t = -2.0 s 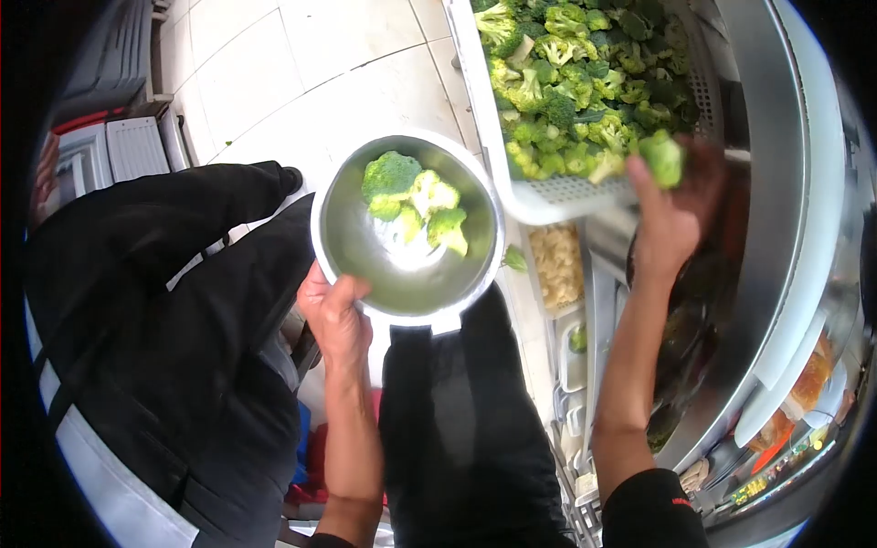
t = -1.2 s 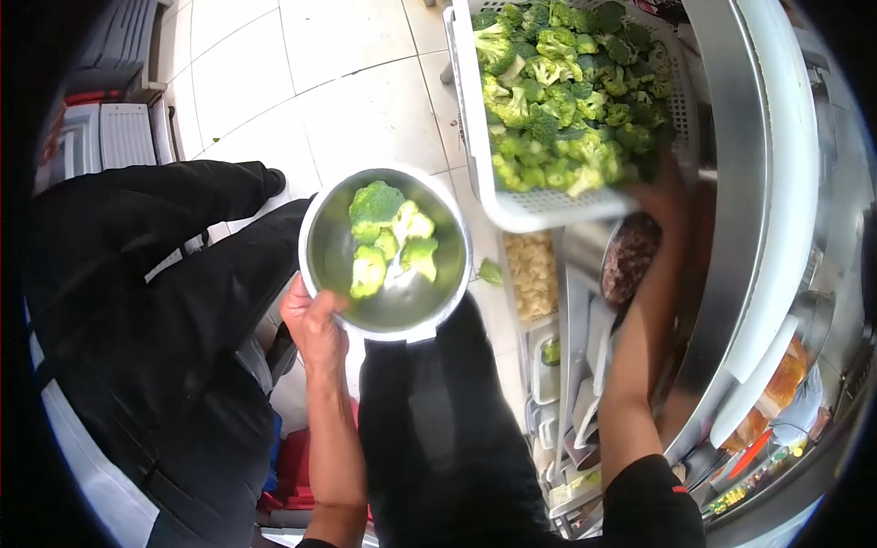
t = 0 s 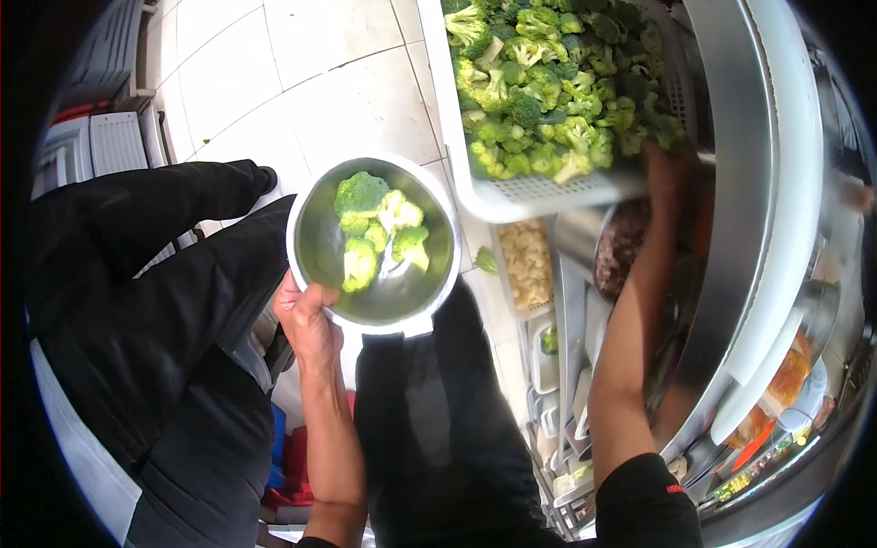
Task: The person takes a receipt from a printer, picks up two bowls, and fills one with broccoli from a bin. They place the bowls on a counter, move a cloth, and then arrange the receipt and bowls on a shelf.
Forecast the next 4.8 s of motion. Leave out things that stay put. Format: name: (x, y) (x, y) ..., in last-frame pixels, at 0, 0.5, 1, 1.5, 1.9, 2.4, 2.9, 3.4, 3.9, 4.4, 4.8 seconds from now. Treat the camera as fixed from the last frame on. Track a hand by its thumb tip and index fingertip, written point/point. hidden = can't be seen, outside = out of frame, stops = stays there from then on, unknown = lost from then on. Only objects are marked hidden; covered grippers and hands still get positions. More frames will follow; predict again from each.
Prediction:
small steel bowl: (373, 242) (369, 236) (366, 234) (370, 241) (373, 241) (381, 240) (378, 243) (366, 262) (457, 501) (733, 539) (764, 480)
pale broccoli floret: (359, 264) (353, 258) (341, 261) (350, 265) (357, 264) (362, 279) (359, 271) (345, 291) hidden hidden hidden
handful of broccoli florets: (652, 132) (620, 143) (451, 222) (452, 244) (455, 240) (392, 255) (397, 237) (388, 257) (493, 517) hidden hidden
small broccoli floret: hidden hidden hidden hidden hidden hidden hidden (639, 211) outside outside outside
left hand: (327, 292)/(324, 256) (323, 288)/(317, 250) (314, 294)/(309, 253) (321, 294)/(315, 252) (327, 290)/(321, 249) (333, 291)/(327, 253) (324, 299)/(320, 250) (310, 319)/(306, 271) outside/(391, 522) outside/(745, 546) (769, 483)/(778, 476)
right hand: (648, 143)/(667, 123) (632, 154)/(646, 140) (441, 244)/(439, 202) (438, 253)/(426, 210) (516, 241)/(454, 179) (346, 309)/(340, 247) (582, 140)/(617, 123) (656, 201)/(649, 167) outside outside (666, 547)/(667, 545)

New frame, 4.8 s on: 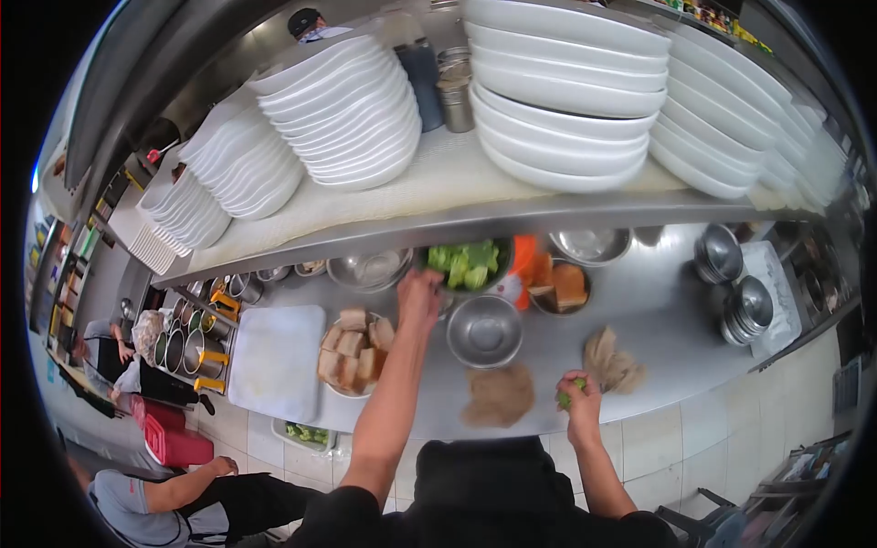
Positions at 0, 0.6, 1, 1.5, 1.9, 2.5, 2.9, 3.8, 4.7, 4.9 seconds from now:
small steel bowl: (465, 260) (489, 250) (489, 254) (489, 254) (489, 254) (489, 254) (489, 254) (662, 265) (666, 248) (666, 248)
small broccoli floret: (570, 393) (594, 411) (555, 420) (556, 332) hidden hidden hidden hidden hidden hidden
left hand: (435, 278)/(426, 270) (456, 253)/(458, 256) (426, 326)/(429, 331) (466, 396)/(466, 400) (470, 392)/(472, 395) (440, 366)/(440, 368) (442, 267)/(443, 270) (641, 274)/(637, 267) (626, 371)/(627, 369) (570, 314)/(566, 308)
right hand: (563, 383)/(567, 378) (595, 397)/(600, 392) (559, 403)/(561, 400) (560, 326)/(563, 312) (543, 215)/(539, 211) (581, 341)/(579, 343) (555, 457)/(551, 462) (686, 389)/(690, 373) (654, 379)/(646, 373) (673, 309)/(681, 296)

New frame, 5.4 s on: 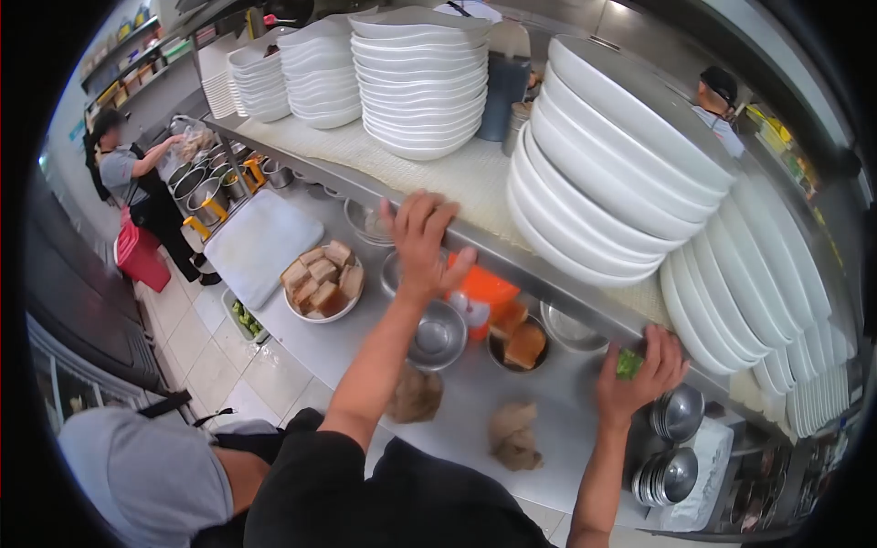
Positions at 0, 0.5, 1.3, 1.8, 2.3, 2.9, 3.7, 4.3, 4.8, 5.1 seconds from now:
left hand: (474, 247)/(453, 207) (482, 254)/(460, 210) (476, 252)/(455, 208) (454, 254)/(447, 213) (456, 254)/(452, 212) (459, 252)/(455, 211) (460, 250)/(462, 213) (455, 256)/(461, 214) (451, 248)/(455, 211) (445, 247)/(452, 212)
right hand: (621, 349)/(651, 327) (629, 353)/(653, 331) (630, 350)/(652, 328) (625, 348)/(647, 326) (616, 344)/(651, 324) (620, 340)/(652, 328) (626, 340)/(653, 329) (621, 341)/(655, 330) (623, 378)/(667, 350) (683, 468)/(691, 458)

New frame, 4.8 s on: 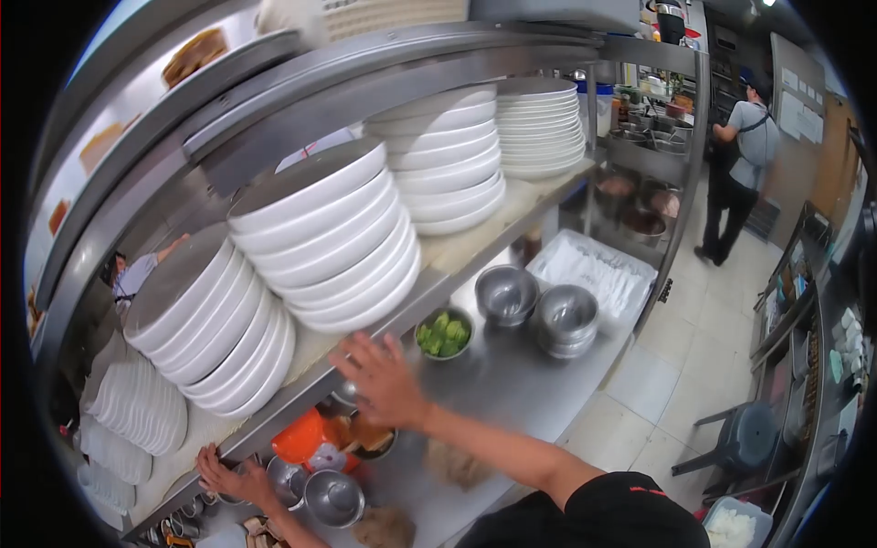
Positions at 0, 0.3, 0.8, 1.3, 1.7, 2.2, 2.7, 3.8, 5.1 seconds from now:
left hand: (237, 460)/(209, 446) (236, 464)/(209, 448) (449, 368)/(422, 353) (617, 160)/(607, 136) (603, 157)/(578, 133) (604, 161)/(577, 134) (603, 161)/(576, 136) (600, 165)/(574, 140) (599, 168)/(577, 143)
right hand: (363, 393)/(337, 356) (468, 364)/(462, 352) (621, 173)/(622, 166) (596, 98)/(588, 98) (576, 115)/(567, 113) (581, 134)/(566, 123) (582, 139)/(564, 125) (579, 141)/(561, 129) (566, 126)/(561, 125)

